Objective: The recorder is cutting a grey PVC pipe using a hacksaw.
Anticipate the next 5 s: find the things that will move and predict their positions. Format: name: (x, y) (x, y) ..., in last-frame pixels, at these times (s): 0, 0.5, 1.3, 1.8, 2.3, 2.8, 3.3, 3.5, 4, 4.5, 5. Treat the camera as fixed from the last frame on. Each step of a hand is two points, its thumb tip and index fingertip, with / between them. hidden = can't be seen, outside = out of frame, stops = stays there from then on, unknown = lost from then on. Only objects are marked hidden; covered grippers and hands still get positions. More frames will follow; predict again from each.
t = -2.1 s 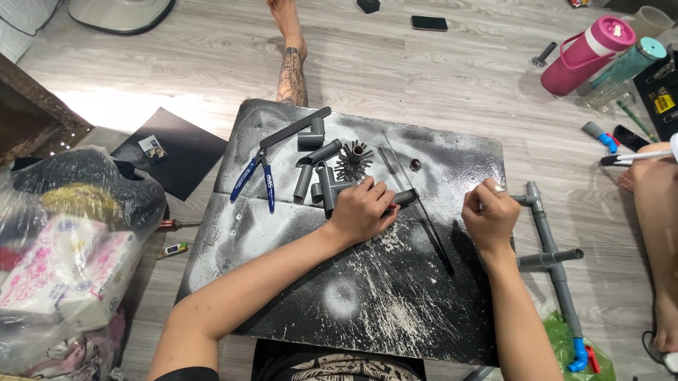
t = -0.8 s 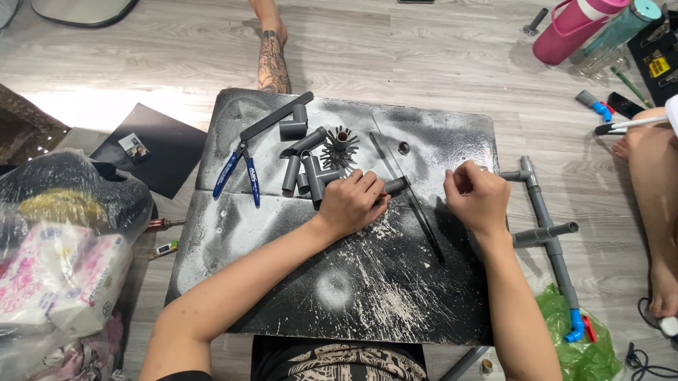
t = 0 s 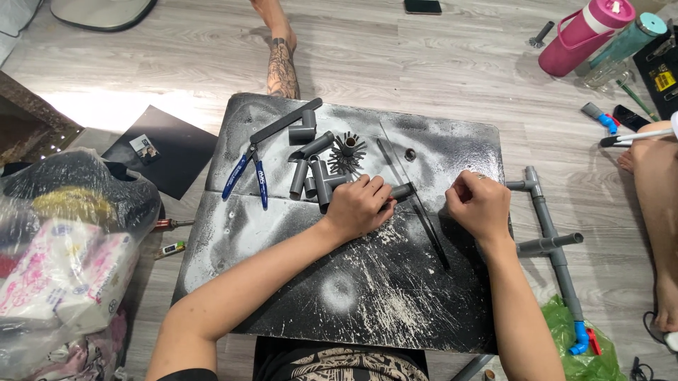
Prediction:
thin black hacksaw blade: (414, 192) (414, 192) (413, 189) (418, 197) (434, 222) (421, 206) (421, 203) (427, 211) (414, 193) stops
right hand: (452, 184)/(458, 190) (449, 186)/(457, 192) (432, 233)/(445, 235) (436, 243)/(447, 250) (457, 269)/(467, 277) (446, 247)/(450, 251) (447, 247)/(451, 249) (454, 252)/(461, 258) (444, 247)/(450, 239) (434, 233)/(442, 232) (436, 222)/(445, 234)

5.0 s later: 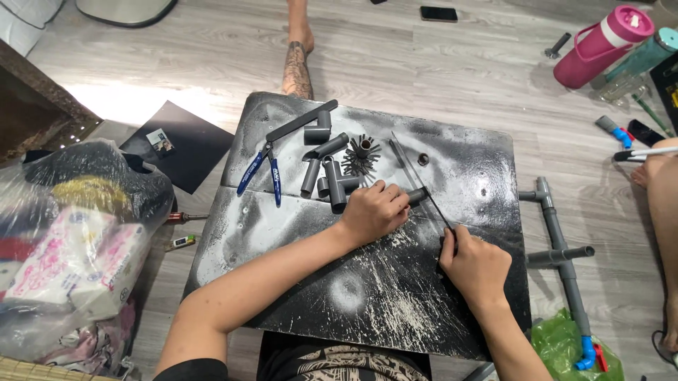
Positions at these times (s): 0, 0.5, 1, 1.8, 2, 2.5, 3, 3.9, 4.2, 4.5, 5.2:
right hand: (448, 229)/(456, 240) (447, 226)/(457, 240) (448, 225)/(458, 238) (446, 222)/(453, 232) (447, 222)/(452, 229) (448, 222)/(451, 228) (449, 221)/(449, 225) (441, 224)/(450, 229) stops

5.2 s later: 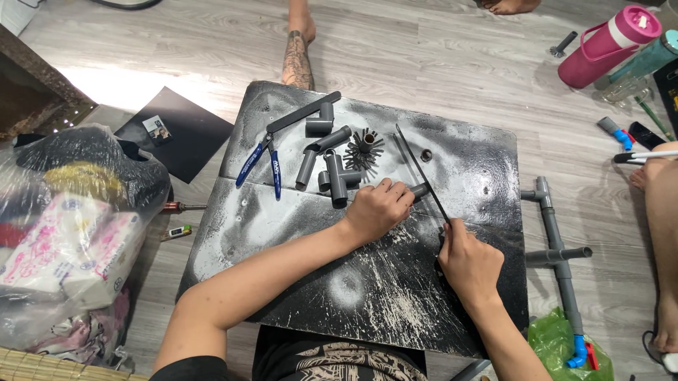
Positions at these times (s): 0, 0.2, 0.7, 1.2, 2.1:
thin black hacksaw blade: (430, 188) (431, 189) (432, 187) (432, 188) (495, 184)
right hand: (448, 227)/(452, 230) (448, 228)/(453, 231) (449, 225)/(453, 230) (449, 227)/(455, 227) (495, 215)/(499, 215)

